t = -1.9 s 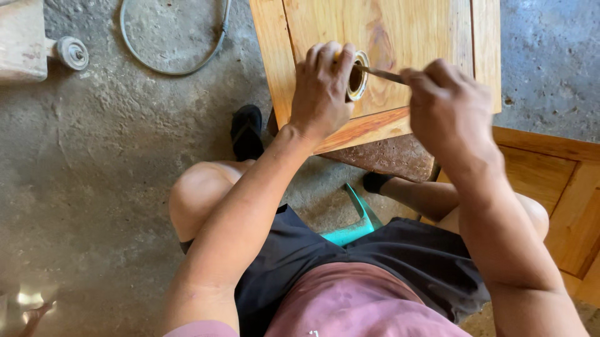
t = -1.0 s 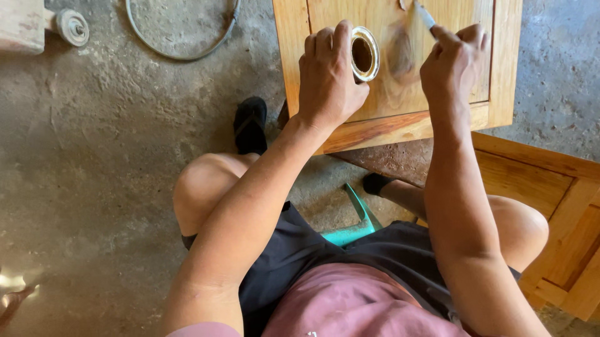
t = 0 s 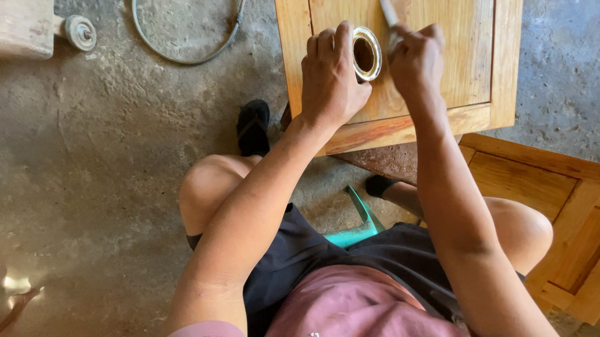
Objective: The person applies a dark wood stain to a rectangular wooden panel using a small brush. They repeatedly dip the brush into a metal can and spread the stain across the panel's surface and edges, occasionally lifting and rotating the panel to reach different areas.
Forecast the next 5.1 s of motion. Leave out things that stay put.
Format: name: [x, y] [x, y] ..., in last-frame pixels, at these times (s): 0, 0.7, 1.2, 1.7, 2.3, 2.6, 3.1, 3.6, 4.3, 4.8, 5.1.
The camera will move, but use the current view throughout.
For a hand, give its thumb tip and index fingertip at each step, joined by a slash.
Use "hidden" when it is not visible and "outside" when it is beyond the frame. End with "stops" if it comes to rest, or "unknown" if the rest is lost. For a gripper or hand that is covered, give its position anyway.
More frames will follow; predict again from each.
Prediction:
small metal can of wood stain: [359, 53] [357, 57] [358, 59] [387, 80] [386, 63] [387, 62] [389, 64] [399, 66] [401, 63] [396, 59] [397, 58]
thin knife-like applicator: [391, 17] [411, 3] [383, 21] [401, 86] [452, 30] [462, 25] [430, 23] [435, 22] [444, 7] [455, 10] [449, 10]
left hand: [357, 76]/[348, 26] [363, 77]/[347, 29] [361, 79]/[347, 31] [380, 97]/[387, 51] [384, 85]/[377, 40] [385, 85]/[380, 40] [391, 80]/[390, 34] [402, 82]/[400, 42] [401, 84]/[400, 36] [395, 81]/[392, 34] [395, 81]/[391, 32]
right hand: [410, 41]/[404, 26] [413, 27]/[408, 11] [406, 33]/[398, 24] [429, 83]/[418, 85] [460, 54]/[456, 40] [461, 50]/[461, 34] [436, 47]/[431, 34] [432, 46]/[431, 32] [437, 34]/[434, 19] [448, 31]/[447, 17] [449, 17]/[443, 5]

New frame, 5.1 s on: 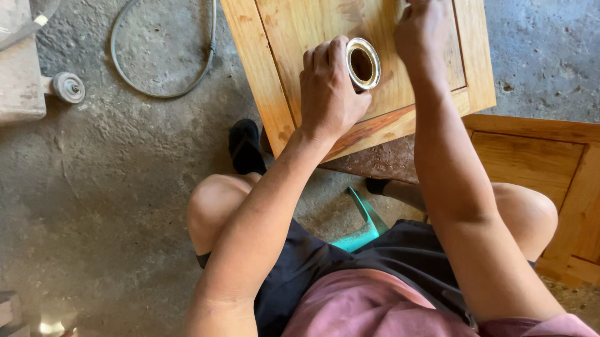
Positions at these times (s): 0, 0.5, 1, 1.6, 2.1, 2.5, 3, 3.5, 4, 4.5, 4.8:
small metal can of wood stain: [358, 65] [355, 65] [353, 65] [347, 62] [341, 60] [284, 31] [261, 32] [263, 34] [295, 138] [336, 222] [310, 206]
thin knife-like applicator: [409, 6] [400, 8] [392, 9] outside [347, 8] outside [351, 30] [359, 64] [406, 133] [449, 119] [504, 73]
left hand: [362, 85]/[345, 42] [361, 85]/[343, 43] [358, 84]/[340, 42] [352, 83]/[333, 40] [346, 77]/[325, 37] [303, 50]/[258, 9] [279, 47]/[232, 10] [281, 48]/[234, 14] [309, 148]/[284, 119] [351, 230]/[327, 207] [330, 212]/[298, 193]
right hand: [410, 12]/[402, 2] [408, 8]/outside [408, 12]/[401, 1] [395, 11]/outside [364, 29]/[358, 13] [348, 18]/[340, 4] [337, 7]/outside [377, 77]/[368, 65] [427, 143]/[420, 134] [461, 131]/[465, 127] [488, 89]/[495, 92]

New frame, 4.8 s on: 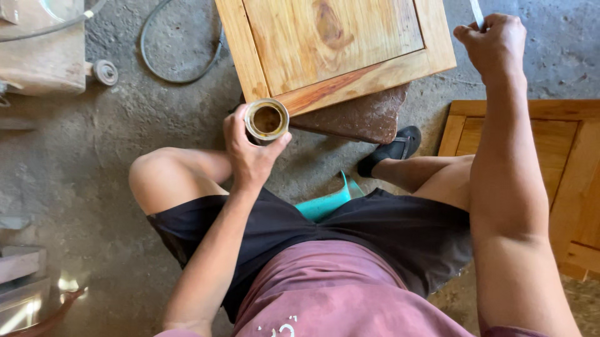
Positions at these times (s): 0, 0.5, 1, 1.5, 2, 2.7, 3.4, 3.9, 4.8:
small metal can of wood stain: [266, 123] [261, 121] [260, 113] [221, 66] outside [347, 94] [357, 105] [342, 31] [346, 37]
thin knife-like applicator: [478, 15] outside [453, 36] [447, 85] [399, 109] [405, 105] [391, 105] [416, 34] [417, 40]
light wooden panel with a dark knot: [330, 24] [327, 18] [331, 11] [337, 41] [325, 30] [318, 37] stops
left hand: [287, 134]/[252, 106] [279, 131]/[247, 109] [269, 121]/[249, 103] [218, 67]/[208, 52] outside [351, 115]/[349, 64] [356, 123]/[360, 76] [352, 60]/[339, 8] [355, 58]/[341, 12]
right hand: [464, 33]/[473, 37] outside/[453, 13] [444, 2]/[449, 16] [422, 99]/[424, 111] [375, 124]/[376, 136] [427, 133]/[429, 106] [384, 114]/[386, 105] [432, 47]/[431, 46] [426, 56]/[425, 49]

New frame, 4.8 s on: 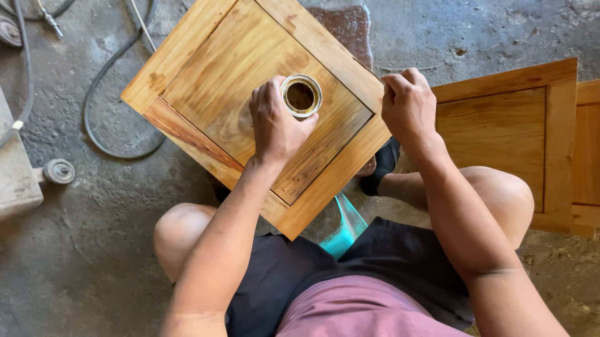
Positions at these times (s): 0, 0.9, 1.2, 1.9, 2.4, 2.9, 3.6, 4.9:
small metal can of wood stain: [300, 97] [302, 98] [308, 109] [319, 120] [329, 123] stops
thin knife-like applicator: [372, 73] [365, 71] [355, 102] [417, 130] [391, 145] [382, 141] [382, 138] [410, 106]
left hand: [315, 112]/[287, 78] [316, 115]/[291, 82] [313, 122]/[298, 85] [328, 134]/[308, 104] [337, 135]/[321, 108] [336, 133]/[319, 105] [339, 135]/[322, 106] [334, 138]/[319, 109]
right hand: [387, 86]/[383, 80] [381, 85]/[374, 75] [395, 109]/[376, 102] [435, 145]/[427, 139] [406, 158]/[397, 146] [395, 156]/[388, 145] [402, 154]/[394, 145] [433, 108]/[419, 108]

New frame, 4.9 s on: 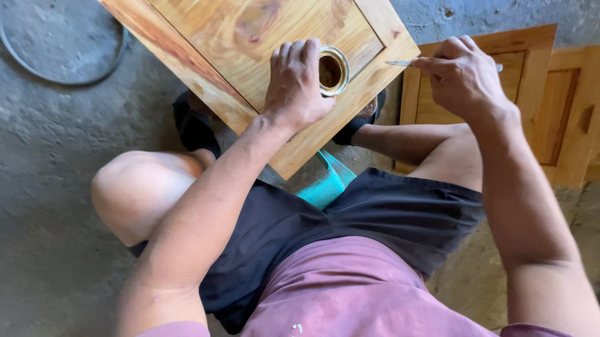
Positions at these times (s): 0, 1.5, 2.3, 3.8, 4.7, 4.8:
small metal can of wood stain: [327, 71] [327, 68] [328, 69] [324, 77] [343, 57] [349, 55]
thin knife-like applicator: [409, 64] [401, 58] [377, 76] [425, 53] [470, 30] [434, 38]
left hand: [328, 90]/[318, 51] [326, 89]/[315, 48] [326, 88]/[316, 49] [322, 101]/[310, 49] [352, 80]/[341, 27] [357, 80]/[346, 27]
right hand: [431, 68]/[417, 67] [415, 74]/[405, 61] [402, 80]/[395, 71] [438, 68]/[432, 57] [469, 43]/[467, 32] [434, 56]/[436, 41]

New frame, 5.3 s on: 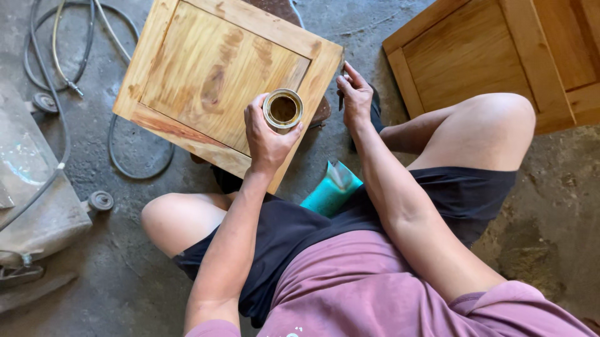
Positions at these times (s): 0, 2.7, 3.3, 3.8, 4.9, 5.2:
small metal can of wood stain: [282, 110] hidden hidden [184, 169] [140, 169] [119, 181]
thin knife-like applicator: [342, 73] hidden [271, 147] [280, 156] [153, 75] [149, 87]
right hand: [339, 78]/[345, 63] [278, 154]/[274, 146] [290, 141]/[273, 145] [292, 145]/[274, 152] [174, 63]/[180, 67] [153, 66]/[158, 68]

